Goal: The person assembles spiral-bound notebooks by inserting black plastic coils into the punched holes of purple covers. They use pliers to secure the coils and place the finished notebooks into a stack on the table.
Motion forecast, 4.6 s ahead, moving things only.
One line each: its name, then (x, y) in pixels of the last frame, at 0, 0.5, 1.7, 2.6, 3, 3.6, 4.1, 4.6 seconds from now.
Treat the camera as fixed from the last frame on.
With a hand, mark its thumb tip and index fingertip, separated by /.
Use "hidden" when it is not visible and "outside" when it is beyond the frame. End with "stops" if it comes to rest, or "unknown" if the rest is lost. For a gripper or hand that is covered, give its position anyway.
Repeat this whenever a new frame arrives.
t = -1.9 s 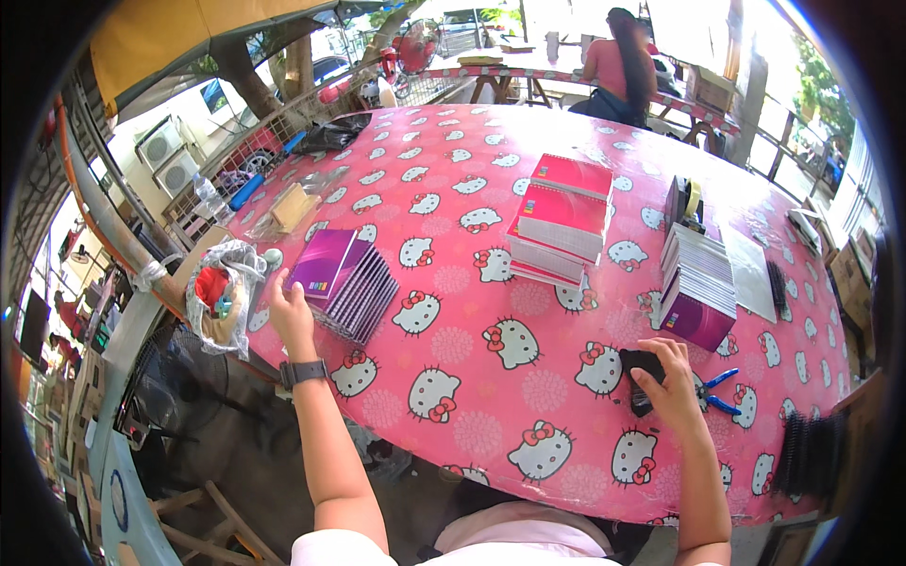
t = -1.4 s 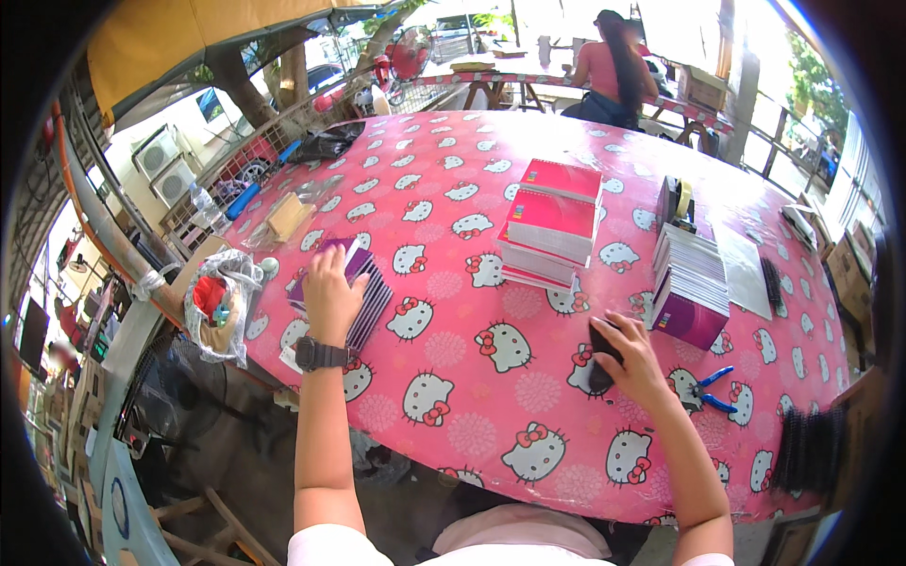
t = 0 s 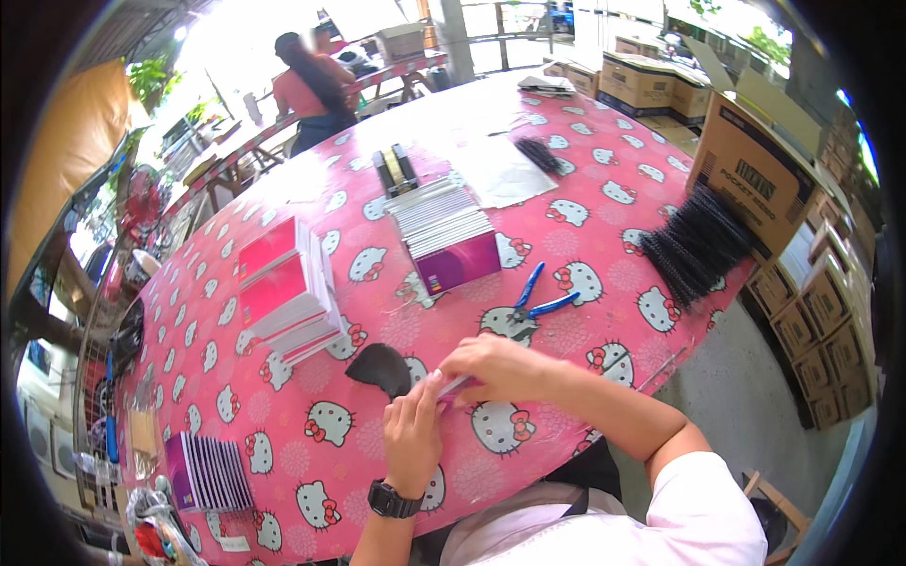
purple notebook: (442, 389) (432, 392) (403, 409) (405, 411) (402, 417) (409, 433) (407, 411) (406, 412)
black rubber pad: (381, 368) (381, 368) (381, 368) (381, 368) (381, 368) (383, 377) (452, 350) (447, 369)
black plastic coil: hidden (652, 250) (481, 365) (477, 377) (474, 385) (479, 380) (484, 377) (482, 387)
left hand: (440, 408)/(436, 374) (422, 404)/(435, 373) (421, 406)/(435, 386) (445, 405)/(435, 385) (461, 401)/(448, 388) (462, 410)/(449, 400) (438, 401)/(424, 392) (441, 406)/(402, 371)
right hand: (464, 399)/(446, 366) (658, 258)/(664, 251) (481, 378)/(464, 370) (477, 384)/(452, 359) (465, 371)/(443, 355) (413, 379)/(366, 366) (467, 337)/(453, 349) (456, 362)/(443, 369)

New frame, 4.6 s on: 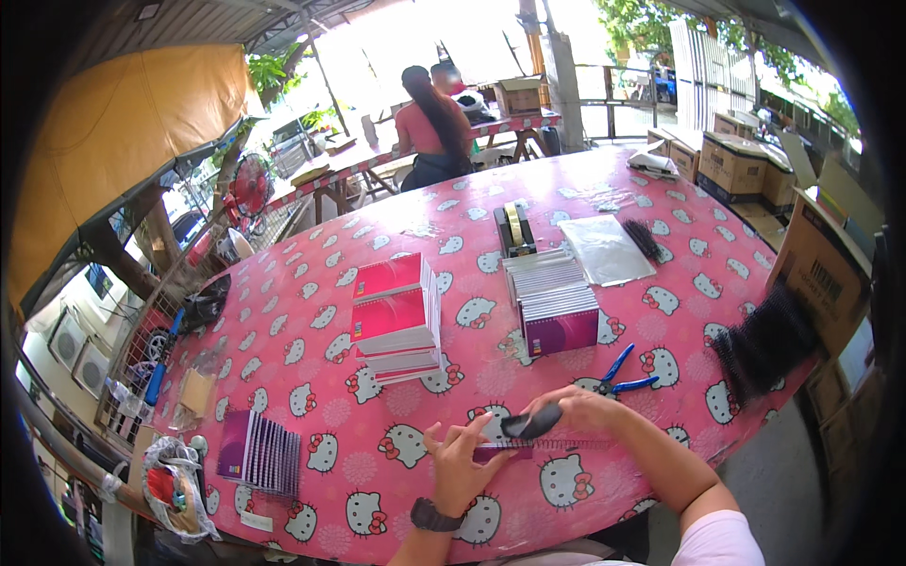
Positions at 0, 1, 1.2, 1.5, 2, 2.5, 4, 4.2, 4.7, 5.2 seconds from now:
purple notebook: (487, 451) (504, 445) (510, 445) (514, 442) (519, 442) (487, 452) (230, 447) stops
black rubber pad: (532, 422) (531, 428) (519, 426) (539, 425) (532, 391) (540, 385) stops
black plastic coil: (555, 444) (537, 451) (541, 451) (532, 447) (534, 433) (489, 439) (253, 444) (258, 445) (262, 448) (266, 443)
left hand: (514, 454)/(490, 416) (472, 453)/(466, 439) (474, 451)/(469, 438) (474, 449)/(473, 433) (476, 448)/(475, 434) (465, 443)/(460, 432) (216, 456)/(214, 456) (211, 461)/(226, 450) (210, 464)/(230, 450) (219, 480)/(241, 456)
right hand: (539, 418)/(524, 422) (545, 428)/(530, 429) (538, 422)/(526, 422) (548, 426)/(531, 426) (534, 407)/(533, 375) (477, 443)/(470, 429) (243, 408)/(248, 395) (249, 402)/(258, 405) (255, 397)/(260, 406) (288, 437)/(288, 434)

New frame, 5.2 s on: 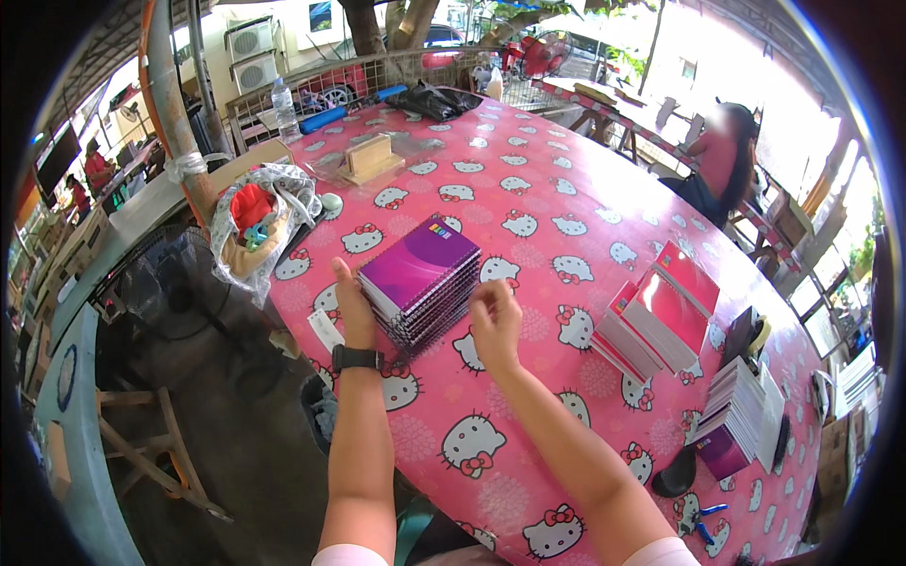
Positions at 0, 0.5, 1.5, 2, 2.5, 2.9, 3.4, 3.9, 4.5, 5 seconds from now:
black rubber pad: (675, 473) (675, 473) (672, 473) (742, 514) stops
purple notebook: (722, 451) (722, 451) (722, 451) (722, 451) (718, 449) (706, 452) (646, 474) (641, 471) (638, 470) (623, 469)
black plastic coil: hidden hidden hidden hidden outside outside (710, 538) (672, 480) (676, 499) (665, 508)
left hand: (332, 260)/(378, 258) (333, 261)/(380, 262) (308, 297)/(315, 269) (729, 460)/(738, 453) (729, 439)/(733, 437) (707, 444)/(721, 444) (646, 476)/(672, 477) (646, 485)/(669, 485) (644, 484)/(666, 484) (645, 503)/(654, 490)
right hand: (471, 300)/(470, 296) (422, 351)/(419, 352) (647, 501)/(668, 476) (727, 521)/(738, 519) outside outside (708, 516)/(713, 498) (670, 484)/(680, 470) (664, 504)/(668, 491) (719, 488)/(737, 469)

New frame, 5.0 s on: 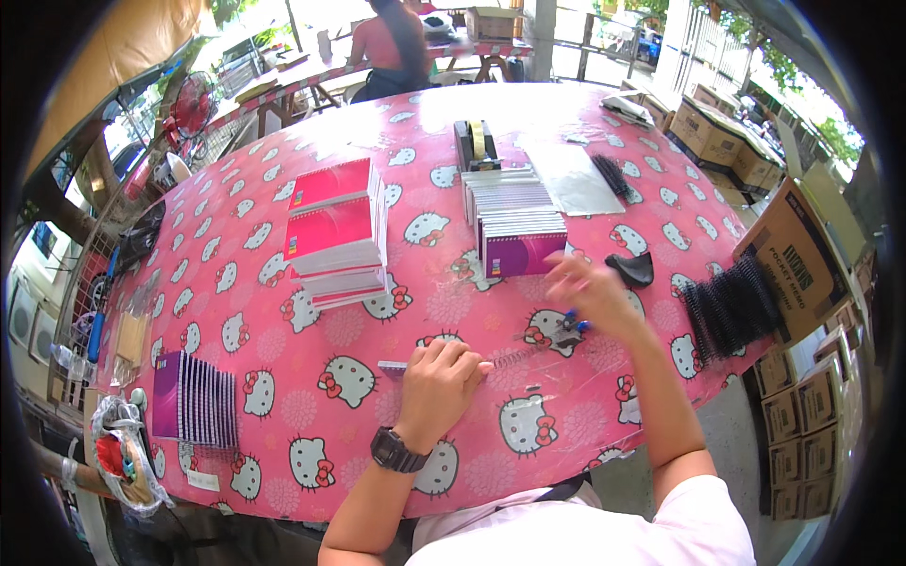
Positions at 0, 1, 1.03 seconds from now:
black rubber pad: (633, 269) (521, 365) (515, 370)
purple notebook: (429, 371) (470, 372) (469, 373)
black plastic coil: (512, 358) (544, 390) (543, 389)
left hand: (486, 372)/(480, 357) (477, 382)/(463, 372) (478, 382)/(464, 372)
right hand: (563, 285)/(564, 253) (549, 373)/(506, 362) (551, 378)/(503, 371)

